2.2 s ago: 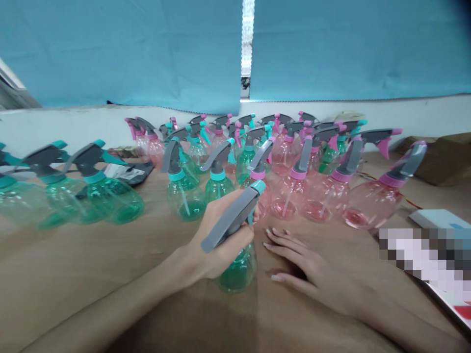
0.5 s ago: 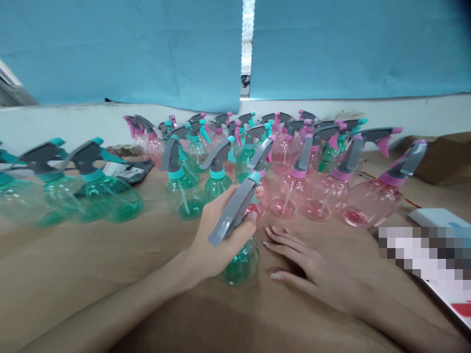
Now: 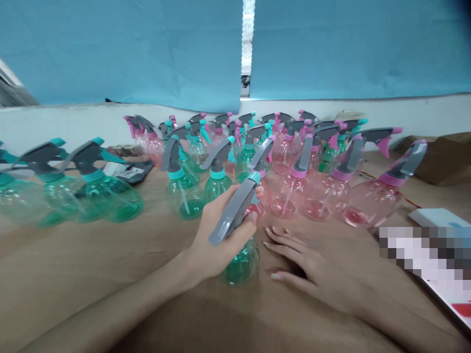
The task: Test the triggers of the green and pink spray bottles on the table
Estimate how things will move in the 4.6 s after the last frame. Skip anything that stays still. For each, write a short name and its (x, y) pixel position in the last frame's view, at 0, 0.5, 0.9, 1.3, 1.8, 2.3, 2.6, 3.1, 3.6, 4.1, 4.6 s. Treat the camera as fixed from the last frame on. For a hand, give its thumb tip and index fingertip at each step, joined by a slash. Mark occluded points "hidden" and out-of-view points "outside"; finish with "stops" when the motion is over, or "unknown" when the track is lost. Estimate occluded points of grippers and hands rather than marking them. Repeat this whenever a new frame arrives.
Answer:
left hand: (251, 219)/(253, 212) (253, 220)/(252, 218) (251, 222)/(255, 220) (254, 226)/(256, 215) (255, 225)/(263, 205) (259, 225)/(266, 202) (254, 228)/(264, 206) (253, 229)/(261, 202) (253, 231)/(255, 216) (259, 221)/(258, 192) (261, 218)/(260, 189)

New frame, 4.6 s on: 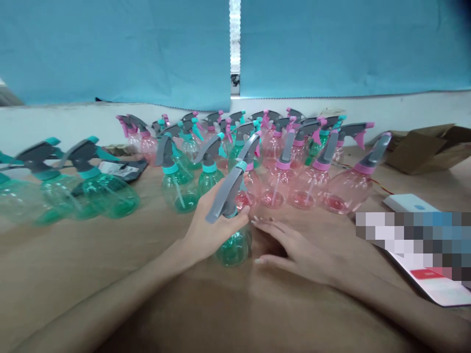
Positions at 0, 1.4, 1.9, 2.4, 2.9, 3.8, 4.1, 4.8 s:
green spray bottle: (231, 222) (125, 218) (138, 197) (141, 192) (141, 186) stops
green spray bottle: (177, 179) (177, 179) (176, 187) (176, 188) (171, 196) (196, 241) (215, 233) (230, 230)
left hand: (248, 205)/(247, 180) (119, 217)/(114, 208) (134, 195)/(131, 184) (136, 190)/(134, 180) (121, 194)/(117, 179) (208, 215)/(203, 191) (224, 210)/(223, 188) (240, 207)/(242, 193)
right hand: (259, 260)/(253, 223) (163, 206)/(180, 178) (160, 194)/(180, 175) (162, 199)/(181, 185) (154, 207)/(181, 190) (169, 279)/(204, 225) (208, 275)/(225, 226) (253, 262)/(246, 234)

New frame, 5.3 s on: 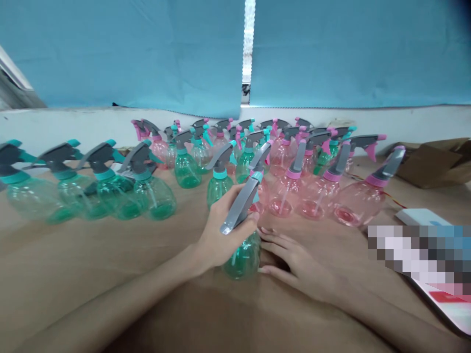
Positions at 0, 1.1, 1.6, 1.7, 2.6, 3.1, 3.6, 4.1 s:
left hand: (255, 214)/(257, 198) (255, 217)/(259, 196) (251, 219)/(250, 215) (251, 220)/(250, 216) (259, 223)/(264, 198) (272, 237)/(268, 189) (272, 223)/(267, 208) (254, 229)/(267, 206)

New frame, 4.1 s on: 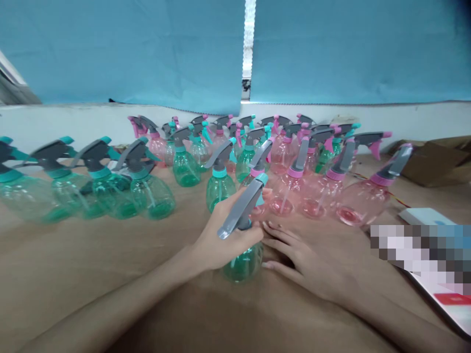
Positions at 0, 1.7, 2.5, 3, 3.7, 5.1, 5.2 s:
left hand: (255, 230)/(269, 206) (256, 224)/(261, 213) (257, 222)/(260, 206) (258, 222)/(261, 205) (258, 222)/(262, 204) (256, 225)/(256, 218) (254, 226)/(253, 219)

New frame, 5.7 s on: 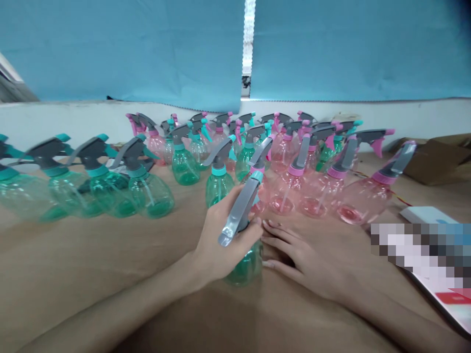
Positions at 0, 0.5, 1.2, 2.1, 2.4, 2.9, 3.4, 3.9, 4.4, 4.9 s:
left hand: (257, 219)/(260, 200) (260, 220)/(263, 202) (262, 220)/(263, 202) (262, 220)/(265, 200) (262, 219)/(263, 200) (259, 221)/(260, 212) (257, 223)/(261, 210) (261, 220)/(262, 202) stops

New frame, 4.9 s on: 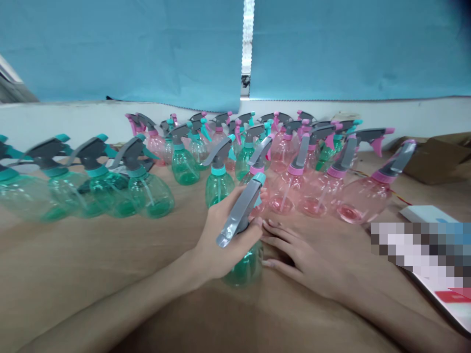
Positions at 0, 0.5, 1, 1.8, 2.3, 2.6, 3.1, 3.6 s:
green spray bottle: (241, 238) (239, 239) (241, 238) (226, 238) (178, 227) (179, 202) (182, 190) (183, 185)
left hand: (259, 220)/(262, 203) (258, 220)/(251, 224) (257, 220)/(259, 208) (240, 219)/(243, 190) (164, 218)/(159, 188) (136, 240)/(143, 224) (162, 242)/(170, 235) (175, 229)/(181, 224)
right hand: (266, 264)/(259, 237) (266, 265)/(258, 237) (266, 265)/(258, 237) (248, 284)/(245, 227) (161, 255)/(188, 216) (161, 221)/(192, 195) (166, 202)/(193, 185) (203, 208)/(207, 194)

